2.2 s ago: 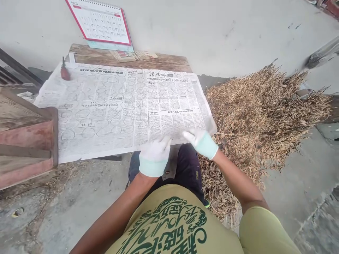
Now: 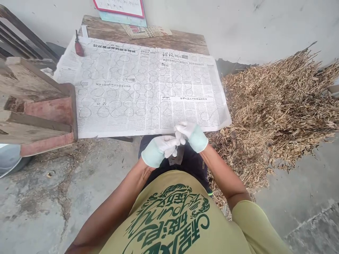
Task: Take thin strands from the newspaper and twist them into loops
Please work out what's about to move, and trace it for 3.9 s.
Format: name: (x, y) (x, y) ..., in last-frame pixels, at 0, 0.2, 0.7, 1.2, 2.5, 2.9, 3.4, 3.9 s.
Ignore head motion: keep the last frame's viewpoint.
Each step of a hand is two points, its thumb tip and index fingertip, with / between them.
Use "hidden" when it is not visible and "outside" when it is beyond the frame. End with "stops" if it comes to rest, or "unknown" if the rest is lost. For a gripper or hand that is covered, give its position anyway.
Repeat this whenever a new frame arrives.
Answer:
thin wire-like strand: (177, 140) (175, 137) (172, 137) (173, 146) (169, 137) (169, 141) (165, 147) (167, 148)
left hand: (179, 139)/(177, 146) (176, 135)/(173, 143) (172, 140)/(171, 145) (174, 149)/(171, 155) (165, 144)/(164, 150) (163, 151)/(162, 155) (164, 150)/(162, 154) (166, 148)/(166, 153)
right hand: (174, 126)/(175, 131) (177, 121)/(176, 128) (176, 133)/(174, 123) (175, 140)/(178, 143) (174, 136)/(177, 138) (174, 142)/(176, 135) (167, 145)/(165, 147) (171, 145)/(174, 149)

